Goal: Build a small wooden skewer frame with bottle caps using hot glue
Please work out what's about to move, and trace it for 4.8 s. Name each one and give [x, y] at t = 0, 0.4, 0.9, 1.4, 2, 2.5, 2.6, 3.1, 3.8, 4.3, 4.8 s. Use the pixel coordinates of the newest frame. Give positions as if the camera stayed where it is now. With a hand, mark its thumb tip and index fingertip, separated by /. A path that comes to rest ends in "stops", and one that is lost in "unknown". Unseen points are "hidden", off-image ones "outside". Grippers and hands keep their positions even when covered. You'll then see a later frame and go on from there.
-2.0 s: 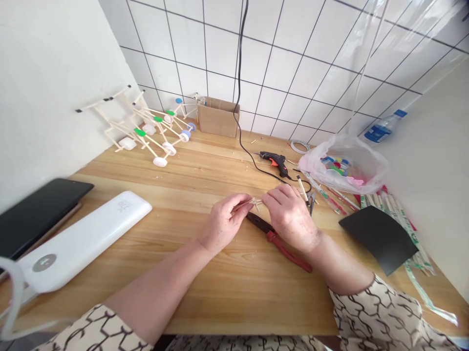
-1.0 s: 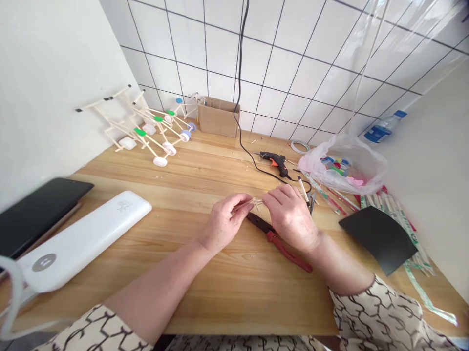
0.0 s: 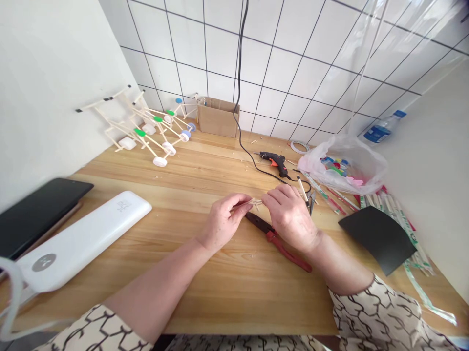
right hand: [269, 202]/[264, 208] [269, 202]/[264, 208] [267, 201]/[264, 207] [262, 204]/[260, 198] [266, 202]/[258, 198] [266, 200]/[261, 207] [266, 200]/[261, 207] [262, 199]/[259, 206] [263, 200]/[259, 205] [260, 201]/[258, 204] [260, 203]/[256, 199]

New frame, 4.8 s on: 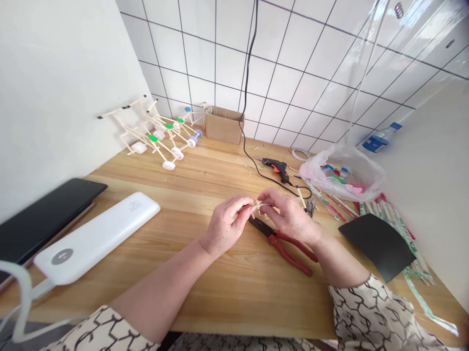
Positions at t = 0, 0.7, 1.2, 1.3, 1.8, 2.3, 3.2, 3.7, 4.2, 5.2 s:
right hand: [264, 206]/[259, 203] [259, 214]/[260, 207] [258, 214]/[259, 208] [257, 214]/[258, 207] [254, 213]/[254, 209] [255, 212]/[255, 210] [263, 215]/[253, 196] [261, 216]/[253, 195] [252, 213]/[251, 190] [253, 212]/[253, 193]

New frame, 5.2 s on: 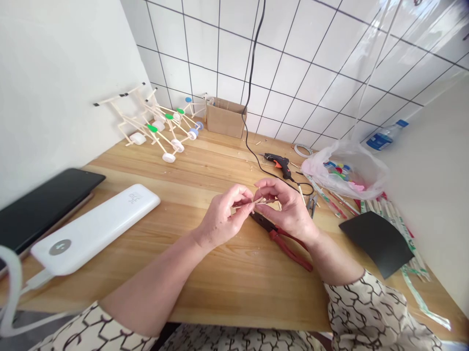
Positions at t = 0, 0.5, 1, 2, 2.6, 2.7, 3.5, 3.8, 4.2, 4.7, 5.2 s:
right hand: [256, 206]/[256, 188] [256, 207]/[257, 187] [267, 210]/[256, 192] [265, 207]/[258, 209] [266, 205]/[260, 211] [266, 205]/[260, 212] [264, 206]/[262, 214] stops

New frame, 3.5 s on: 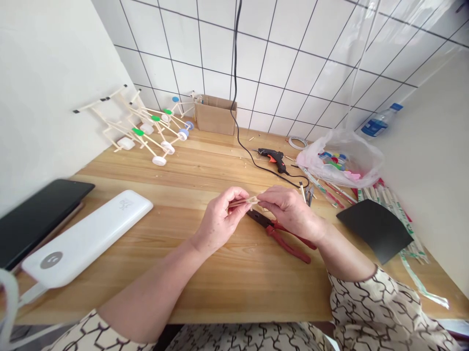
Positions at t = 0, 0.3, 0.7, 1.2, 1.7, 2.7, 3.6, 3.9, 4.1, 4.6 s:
wooden skewer frame with white bottle cap: [259, 200] [260, 201] [261, 201] [262, 200] [262, 201] [261, 201] [264, 200] [267, 200] [269, 199] [271, 196]
right hand: [257, 202]/[256, 211] [258, 203]/[258, 214] [258, 204]/[257, 215] [258, 204]/[257, 214] [257, 204]/[255, 213] [259, 204]/[255, 212] [261, 203]/[252, 198] [265, 203]/[251, 189] [268, 201]/[253, 185] [307, 163]/[308, 173]

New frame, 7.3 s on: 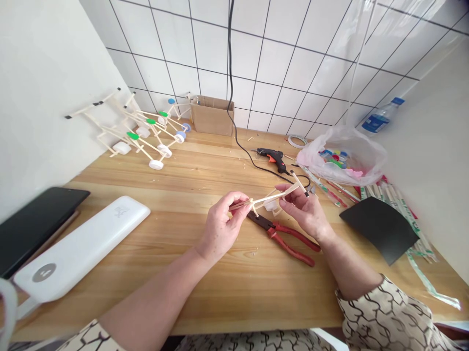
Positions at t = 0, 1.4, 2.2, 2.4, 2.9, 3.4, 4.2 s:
right hand: [279, 201]/[276, 190] [279, 201]/[276, 190] [278, 201]/[276, 190] [279, 201]/[276, 190] [279, 201]/[277, 189] [280, 201]/[277, 189] [293, 202]/[300, 174]

